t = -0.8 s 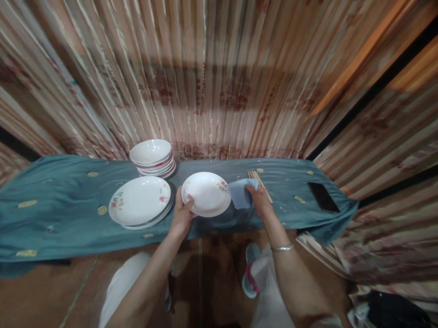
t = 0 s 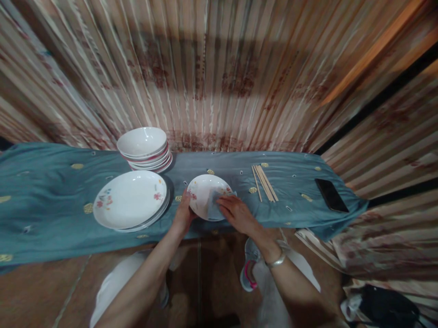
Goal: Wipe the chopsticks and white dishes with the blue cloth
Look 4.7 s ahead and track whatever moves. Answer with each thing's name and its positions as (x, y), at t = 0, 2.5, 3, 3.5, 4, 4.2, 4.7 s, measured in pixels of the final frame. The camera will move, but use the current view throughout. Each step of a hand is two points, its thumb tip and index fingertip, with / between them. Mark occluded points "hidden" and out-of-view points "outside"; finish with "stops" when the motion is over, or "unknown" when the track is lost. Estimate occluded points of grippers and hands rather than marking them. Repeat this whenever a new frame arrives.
blue cloth: (216, 203) (218, 203) (201, 204) (197, 188) (213, 178) (221, 180) (229, 192)
right hand: (219, 209)/(213, 204) (219, 211)/(215, 209) (207, 215)/(197, 204) (201, 202)/(194, 187) (215, 189)/(210, 176) (223, 188)/(219, 177) (232, 198)/(227, 194)

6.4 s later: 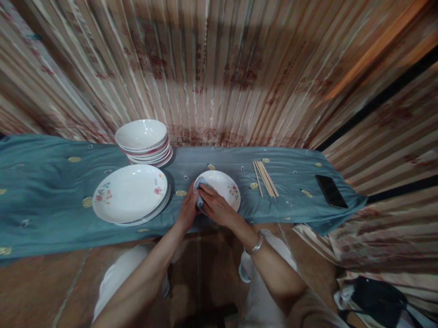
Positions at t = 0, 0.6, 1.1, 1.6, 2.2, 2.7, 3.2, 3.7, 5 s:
blue cloth: (199, 189) (206, 183) (224, 185) (228, 201) (205, 211) (198, 196) (202, 176) (221, 176) (210, 199)
right hand: (204, 203)/(195, 190) (210, 190)/(205, 180) (225, 193)/(221, 187) (231, 206)/(226, 207) (212, 214)/(199, 215) (203, 203)/(192, 190) (206, 186)/(199, 173) (224, 183)/(220, 172) (210, 208)/(205, 206)

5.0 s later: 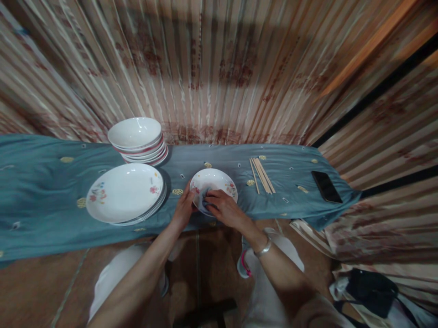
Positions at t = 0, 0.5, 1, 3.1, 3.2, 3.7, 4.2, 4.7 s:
small white floral dish: (214, 192) (213, 193) (213, 193) (221, 181) (215, 179) (214, 187) (213, 191) (210, 191)
blue cloth: (206, 197) (214, 185) (227, 189) (238, 189) (232, 181) (243, 173) (223, 180) (200, 188)
left hand: (196, 189)/(193, 180) (197, 189)/(193, 180) (198, 189)/(194, 180) (223, 205)/(225, 193) (212, 194)/(215, 190) (201, 185)/(210, 185) (207, 193)/(207, 189) (202, 197)/(198, 184)
right hand: (207, 206)/(202, 204) (215, 189)/(211, 187) (230, 191)/(226, 194) (232, 176)/(227, 179) (235, 178)/(234, 178) (248, 170)/(246, 169) unknown

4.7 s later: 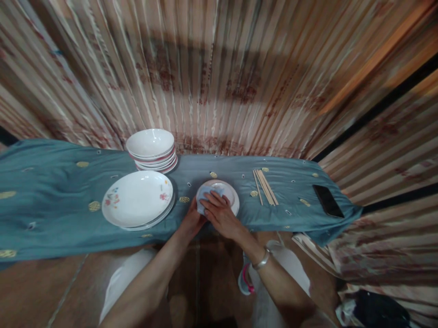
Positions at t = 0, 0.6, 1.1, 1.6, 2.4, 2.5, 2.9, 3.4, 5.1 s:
blue cloth: (208, 196) (203, 188) (217, 179) (232, 190) (227, 215) (227, 216) (218, 216) (205, 199) (216, 181)
left hand: (210, 205)/(206, 192) (212, 207)/(207, 192) (213, 205)/(207, 187) (213, 206)/(206, 190) (207, 200)/(206, 191) (206, 198)/(207, 190) (201, 196)/(209, 192) stops
right hand: (207, 210)/(200, 202) (199, 192)/(197, 187) (219, 181)/(214, 177) (233, 195)/(232, 185) (218, 228)/(228, 212) (217, 230)/(227, 213) (214, 233)/(212, 216) (203, 217)/(197, 205) (220, 179)/(216, 178)

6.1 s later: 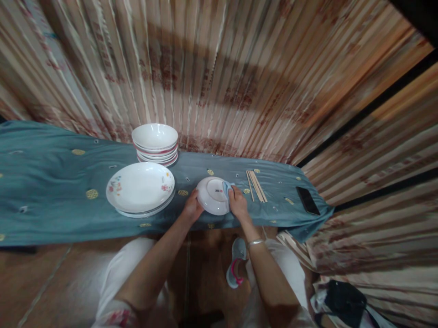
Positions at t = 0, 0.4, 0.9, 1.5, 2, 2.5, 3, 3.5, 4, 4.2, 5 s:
blue cloth: (227, 190) (229, 194) (228, 203) (217, 211) (209, 202) (202, 191) (199, 184) (204, 178) (209, 178) (215, 180) (226, 186)
left hand: (200, 190)/(201, 185) (199, 190)/(201, 185) (200, 190)/(202, 185) (199, 188)/(204, 184) (194, 187)/(204, 184) stops
right hand: (231, 190)/(231, 186) (228, 199)/(231, 192) (222, 210)/(229, 200) (210, 225)/(214, 210) (206, 217)/(201, 204) (199, 204)/(194, 194) (195, 192)/(194, 188) (198, 184)/(198, 182) (211, 178)/(210, 177) (217, 177)/(214, 176) (232, 187)/(229, 183)

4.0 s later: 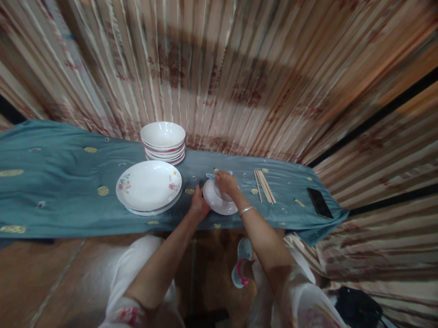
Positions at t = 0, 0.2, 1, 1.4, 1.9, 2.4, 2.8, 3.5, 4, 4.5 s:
blue cloth: (216, 177) (222, 179) (233, 185) (237, 193) (238, 203) (230, 204) (220, 201) (209, 190) (207, 181) (212, 176)
right hand: (218, 176)/(216, 175) (225, 176)/(221, 175) (240, 187)/(236, 182) (242, 195)/(240, 189) (235, 209)/(239, 199) (227, 218)/(228, 203) (220, 217)/(215, 203) (208, 204)/(203, 192) (203, 190)/(201, 184) (210, 179)/(209, 176)

